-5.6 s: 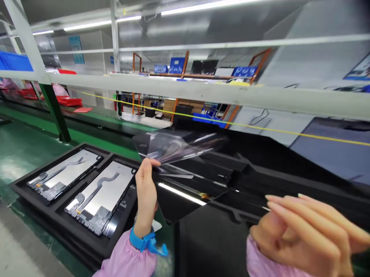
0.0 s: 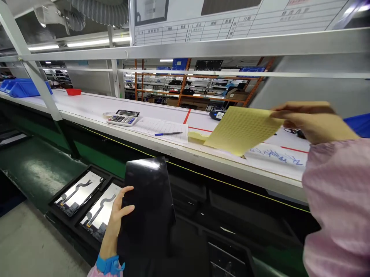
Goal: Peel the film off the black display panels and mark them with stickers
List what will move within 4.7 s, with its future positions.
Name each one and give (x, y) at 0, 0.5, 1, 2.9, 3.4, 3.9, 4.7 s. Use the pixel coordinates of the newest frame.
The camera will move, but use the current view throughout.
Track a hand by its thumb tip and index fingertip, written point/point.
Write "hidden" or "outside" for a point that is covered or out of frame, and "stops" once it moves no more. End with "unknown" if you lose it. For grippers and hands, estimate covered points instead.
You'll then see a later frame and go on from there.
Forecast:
black display panel with film: (147, 219) (173, 213) (183, 243) (213, 207) (213, 202) (214, 204) (226, 209)
yellow sheet of red stickers: (243, 129) (230, 173) outside (240, 261) (239, 253) (241, 256) (242, 265)
left hand: (135, 203)/(131, 186) (128, 205)/(163, 215) (164, 242)/(169, 231) (218, 236)/(223, 228) (217, 230)/(223, 225) (224, 238)/(229, 228) (222, 238)/(227, 231)

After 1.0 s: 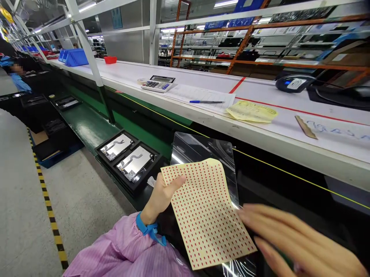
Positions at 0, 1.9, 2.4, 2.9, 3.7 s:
black display panel with film: (205, 181) (249, 160) (250, 157) (251, 159) (265, 166)
yellow sheet of red stickers: (205, 212) (264, 209) (265, 205) (267, 208) (264, 213)
left hand: (188, 175)/(193, 173) (247, 182)/(254, 181) (247, 179)/(255, 179) (253, 185)/(261, 184) (250, 187)/(257, 186)

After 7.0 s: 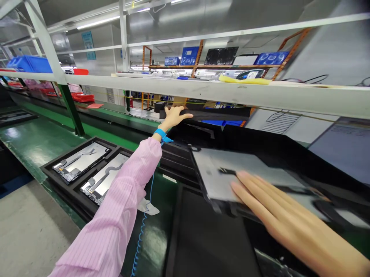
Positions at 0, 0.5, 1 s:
empty black foam tray: (211, 114) (212, 122) (215, 123)
left hand: (192, 114)/(188, 110) (197, 119)/(192, 116) (199, 119)/(194, 117)

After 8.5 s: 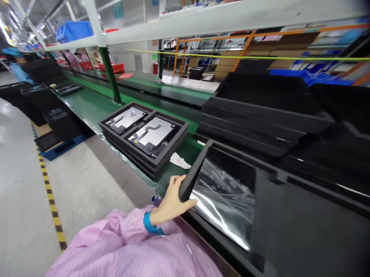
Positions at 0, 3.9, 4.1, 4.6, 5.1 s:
black foam tray with one panel: (260, 212) (143, 122) stops
black foam tray with silver-backed panels: (142, 128) (337, 246) (334, 235) stops
silver-backed display panel: (126, 119) (264, 198) (258, 189) (272, 187) outside

